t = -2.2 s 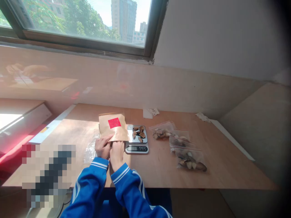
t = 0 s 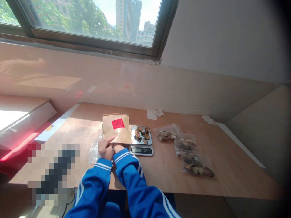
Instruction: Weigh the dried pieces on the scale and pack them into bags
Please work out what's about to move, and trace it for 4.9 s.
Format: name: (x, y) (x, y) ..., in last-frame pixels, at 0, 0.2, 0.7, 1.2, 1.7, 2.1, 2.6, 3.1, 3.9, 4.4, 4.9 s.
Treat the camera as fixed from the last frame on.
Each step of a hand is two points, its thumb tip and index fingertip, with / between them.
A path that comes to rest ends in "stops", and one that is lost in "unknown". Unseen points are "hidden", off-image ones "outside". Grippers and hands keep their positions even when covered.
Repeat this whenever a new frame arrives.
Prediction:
dark dried slice: hidden hidden hidden (154, 143) (145, 137) (144, 137) (144, 137) (144, 137) (144, 137) hidden hidden
tan dried slice: hidden hidden hidden hidden hidden hidden hidden hidden (136, 147) (137, 135) (138, 138)

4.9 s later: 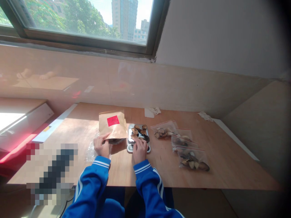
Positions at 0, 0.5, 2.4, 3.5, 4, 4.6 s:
brown paper pouch with red label: (112, 125) (113, 126) (115, 116) stops
clear zip bag: hidden hidden (114, 149) (117, 150) (120, 145) (122, 145)
left hand: (108, 138)/(109, 135) (108, 138)/(110, 135) (109, 141)/(112, 138) (108, 146)/(111, 141) (116, 141)/(112, 133) (119, 142)/(114, 134)
right hand: (137, 144)/(132, 140) (124, 166)/(118, 159) unknown

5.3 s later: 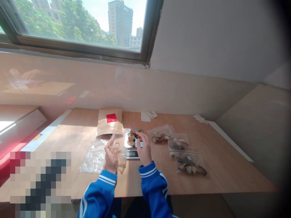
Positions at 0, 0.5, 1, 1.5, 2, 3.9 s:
bunch of dried brown pieces: (135, 137) (135, 138) (135, 135) (124, 143) (120, 145) (120, 154)
right hand: (138, 140)/(135, 133) (133, 143)/(132, 139) (135, 137)/(135, 133) (124, 142)/(122, 137) (133, 133)/(129, 129) (132, 151)/(130, 141)

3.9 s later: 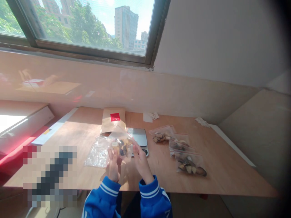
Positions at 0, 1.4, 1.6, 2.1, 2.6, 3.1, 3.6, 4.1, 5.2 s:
clear zip bag: (124, 149) (135, 153) (136, 153) (136, 155) (135, 157) stops
bunch of dried brown pieces: (124, 148) (135, 153) (136, 151) (136, 157) (135, 159) stops
right hand: (135, 146)/(133, 138) (150, 147)/(145, 145) (147, 148)/(143, 146) (151, 149)/(149, 146) (151, 150)/(148, 148) (153, 150)/(149, 149) (148, 151)/(148, 150) (149, 151)/(149, 151) (145, 153)/(143, 151)

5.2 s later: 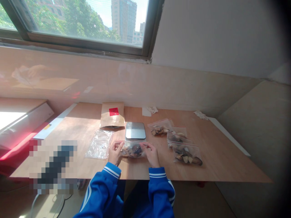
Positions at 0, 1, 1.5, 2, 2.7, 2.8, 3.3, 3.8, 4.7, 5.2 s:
left hand: (124, 143)/(123, 143) (124, 144)/(123, 141) (127, 145)/(127, 144) (128, 145)/(127, 144) (126, 144)/(125, 143) (126, 144)/(126, 144) (128, 145)/(127, 144) stops
right hand: (142, 144)/(141, 144) (139, 144)/(137, 144) (138, 144)/(138, 143) (140, 145)/(138, 144) (138, 144)/(138, 144) (138, 144)/(138, 143) (138, 144)/(137, 143) (138, 145)/(137, 145) (135, 146)/(135, 146) (135, 147)/(134, 147)

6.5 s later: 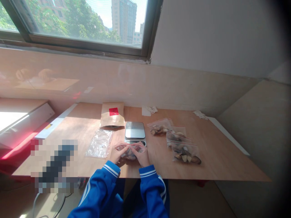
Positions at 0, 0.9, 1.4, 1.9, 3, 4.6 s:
brown paper pouch with red label: (112, 116) (112, 116) (112, 116) (112, 116) (112, 114) (115, 121)
clear zip bag: (130, 152) (130, 152) (130, 151) (142, 149) (159, 132) (159, 132)
bunch of dried brown pieces: (130, 154) (130, 153) (130, 154) (144, 151) (160, 135) (160, 135)
left hand: (129, 147)/(129, 146) (129, 145)/(130, 146) (117, 139)/(126, 146) unknown
right hand: (132, 147)/(131, 146) (134, 145)/(131, 147) (143, 142)/(132, 144) (157, 134)/(150, 141) (118, 158)/(111, 156) (112, 133)/(111, 132)

